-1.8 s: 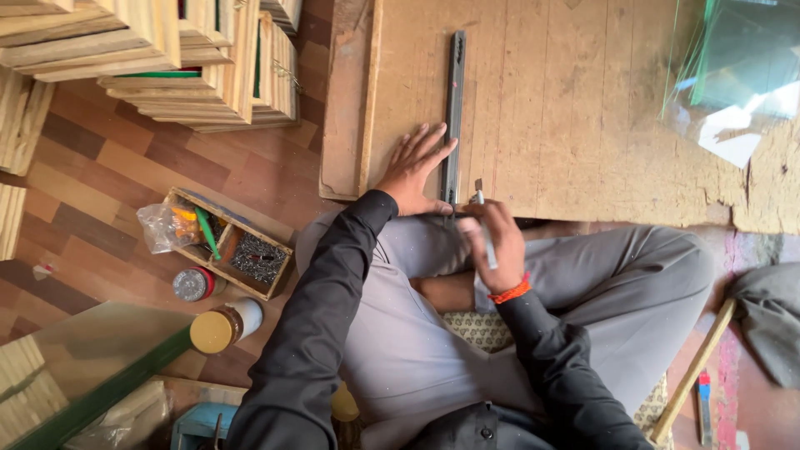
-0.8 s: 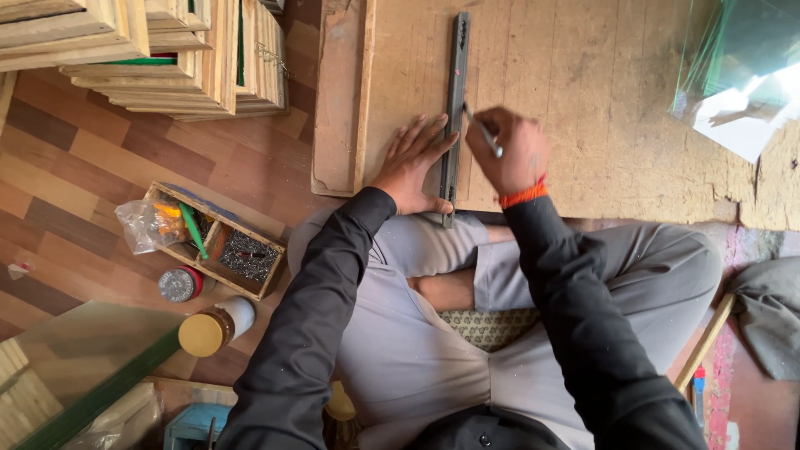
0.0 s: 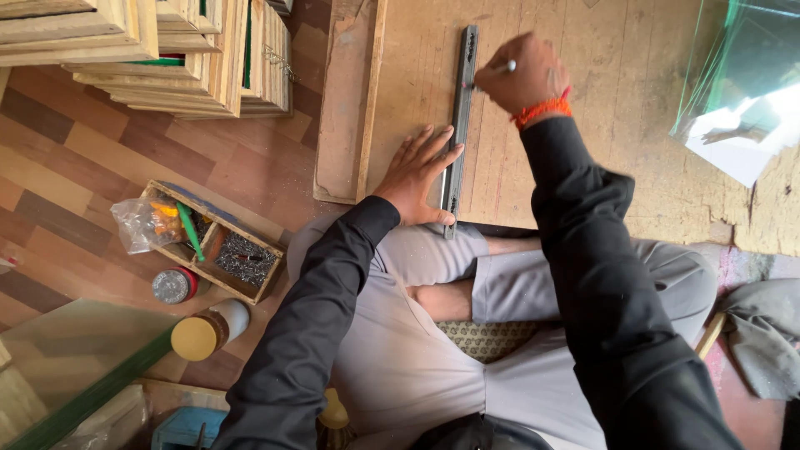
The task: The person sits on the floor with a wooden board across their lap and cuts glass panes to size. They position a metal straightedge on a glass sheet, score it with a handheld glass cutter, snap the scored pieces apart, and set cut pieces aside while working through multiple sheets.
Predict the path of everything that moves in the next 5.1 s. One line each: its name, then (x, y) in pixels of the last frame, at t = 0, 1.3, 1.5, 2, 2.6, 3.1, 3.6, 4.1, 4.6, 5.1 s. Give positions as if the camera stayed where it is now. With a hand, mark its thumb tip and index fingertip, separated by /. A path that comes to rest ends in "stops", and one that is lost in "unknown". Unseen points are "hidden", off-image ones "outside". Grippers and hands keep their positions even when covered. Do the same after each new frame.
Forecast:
dark metal straightedge: (459, 130) (520, 102) stops
silver handheld glass cutter: (496, 71) (517, 257) (509, 255) (517, 244) (640, 110) (597, 212) (656, 199) stops
small clear glass pane: (418, 135) (429, 156) (430, 157) (427, 142) (424, 145) (400, 110) (692, 160) (759, 92) (768, 77) (787, 74)
narrow glass offcut strip: hidden hidden (492, 146) (505, 125) (628, 11) outside stops
stack of greenish cut glass panes: (750, 75) (750, 75) (750, 75) (750, 75) (750, 75) (750, 75) (750, 75) (750, 75) (769, 63) (793, 59)
left hand: (450, 224)/(461, 143) (461, 226)/(468, 200) (458, 221)/(464, 210) (458, 210)/(451, 197) (452, 205)/(440, 184) (334, 164)/(340, 151) (674, 164)/(663, 129) (720, 86)/(719, 31) (784, 47)/(749, 5) (793, 73)/(738, 38)
right hand: (489, 77)/(490, 77) (496, 243)/(505, 223) (485, 233)/(493, 225) (491, 209)/(506, 215) (617, 81)/(637, 85) (587, 213)/(599, 174) (741, 187)/(778, 155) (739, 165)/(790, 123) outside outside

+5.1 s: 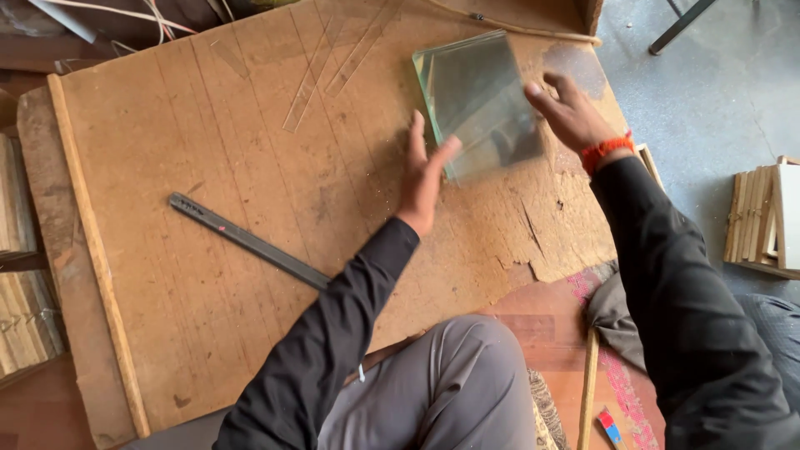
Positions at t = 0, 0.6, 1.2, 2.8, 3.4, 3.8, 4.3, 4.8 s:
silver handheld glass cutter: (361, 370) (361, 370) (361, 370) outside outside outside outside outside
left hand: (453, 140)/(416, 110) (471, 61)/(458, 21) (460, 77)/(407, 45) outside outside outside outside outside
right hand: (524, 85)/(542, 71) (507, 195)/(519, 129) (516, 177)/(547, 104) (774, 347)/(750, 311) outside/(799, 297) outside outside (476, 366)/(483, 340)

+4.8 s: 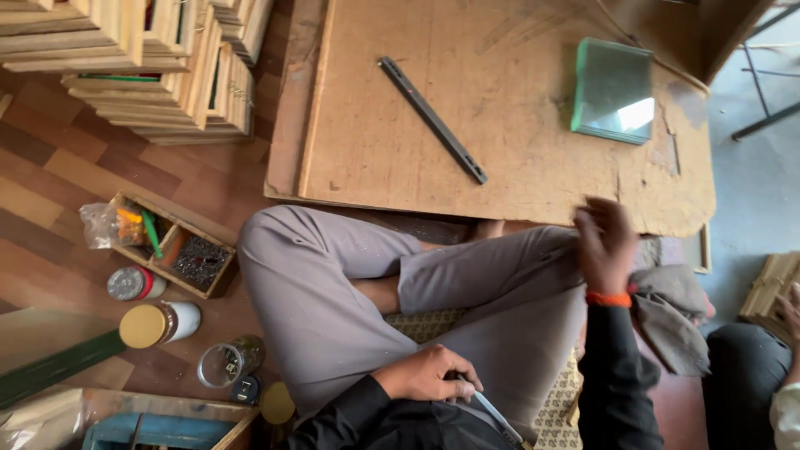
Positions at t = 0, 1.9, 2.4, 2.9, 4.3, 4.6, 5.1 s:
long rectangular glass sheets: hidden hidden outside outside (17, 276) (39, 248) outside
left hand: (469, 391)/(478, 389) outside unknown
right hand: (580, 216)/(590, 204) (333, 317)/(326, 305) (287, 330)/(278, 311) outside outside outside outside

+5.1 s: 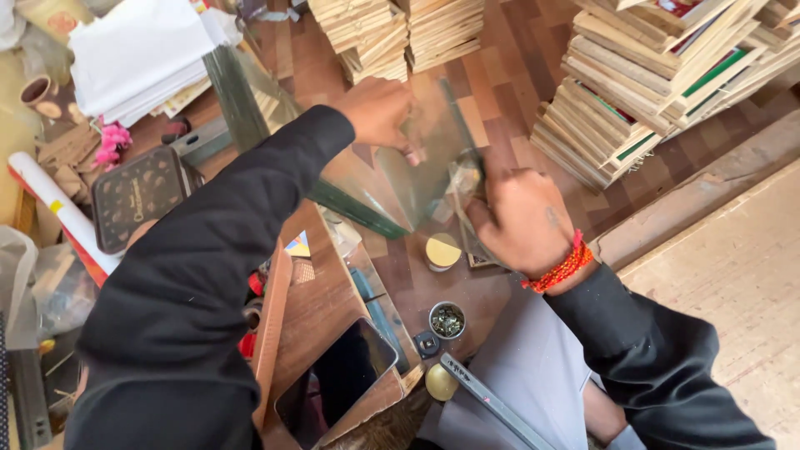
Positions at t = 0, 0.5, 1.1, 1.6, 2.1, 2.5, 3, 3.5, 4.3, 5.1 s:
long rectangular glass sheets: (444, 162) (622, 131) outside outside outside outside outside (785, 372) (772, 371) (793, 368)
left hand: (411, 157)/(391, 123) (556, 116)/(535, 30) outside outside outside/(795, 243) (754, 311)/(740, 253) (745, 313)/(746, 257) (718, 276)/(713, 238) (677, 245)/(672, 243) (674, 254)/(681, 231)
right hand: (472, 198)/(483, 161) outside outside outside outside outside outside outside outside outside

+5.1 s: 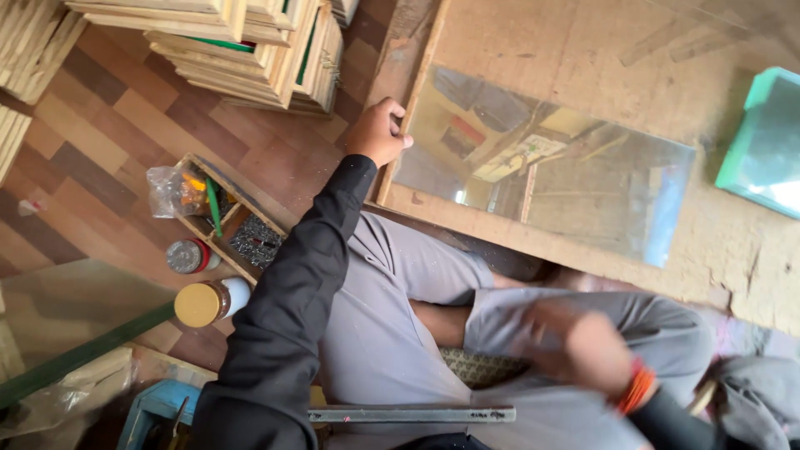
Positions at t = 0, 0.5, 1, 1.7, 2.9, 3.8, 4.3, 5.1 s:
dark metal straightedge: (410, 414) (435, 422) (440, 434) (482, 166) (481, 160) (485, 159) (487, 154) (485, 151)
silver handheld glass cutter: hidden hidden (518, 443) (475, 282) (528, 248) (491, 237) (521, 128) (529, 116)
left hand: (409, 139)/(400, 113) outside/(417, 412) (411, 443)/(428, 428) (500, 164)/(496, 152) (469, 217)/(490, 135) stops
right hand: (534, 351)/(539, 330) outside/(510, 435) outside (450, 302)/(467, 282) (514, 248)/(505, 247) (481, 224)/(485, 215) (511, 115)/(516, 112) (510, 111)/(515, 110)

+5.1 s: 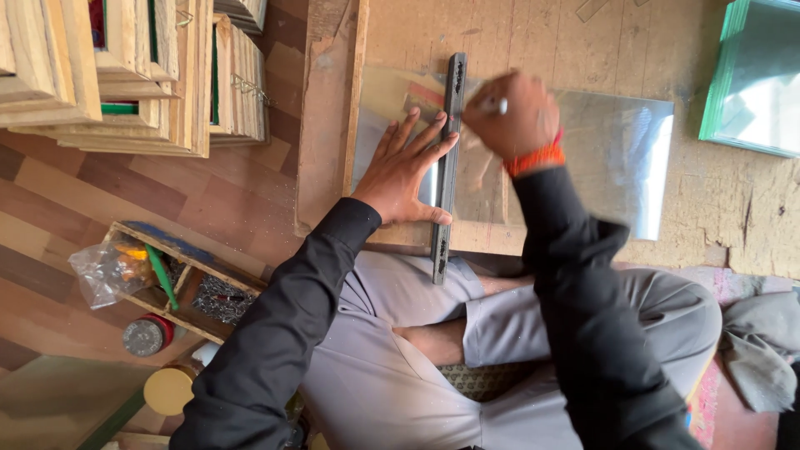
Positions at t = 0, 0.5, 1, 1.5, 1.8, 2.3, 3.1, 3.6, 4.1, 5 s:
dark metal straightedge: (448, 167) (448, 179) (477, 192) (615, 174) (615, 174) (615, 174) (615, 174) (615, 174) (615, 174) (462, 149)
silver handheld glass cutter: (490, 108) (472, 248) (509, 262) (484, 247) (485, 249) (501, 243) outside (622, 218) (570, 230) (477, 250)
clear cut glass piece: hidden hidden hidden hidden hidden (507, 203) outside (766, 134) stops
left hand: (447, 228)/(454, 132) (450, 228)/(454, 135) (447, 248)/(447, 162) (453, 263)/(454, 193) (458, 264)/(454, 195) (454, 261)/(462, 198) (467, 258)/(460, 207) (418, 223)/(411, 192) (422, 222)/(407, 189) (447, 228)/(453, 150)
right hand: (468, 106)/(474, 103) (454, 237)/(460, 234) (486, 263)/(500, 249) (461, 257)/(479, 229) (462, 256)/(480, 235) (469, 237)/(496, 224) outside (591, 214)/(617, 198) (542, 242)/(566, 218) (445, 252)/(466, 232)

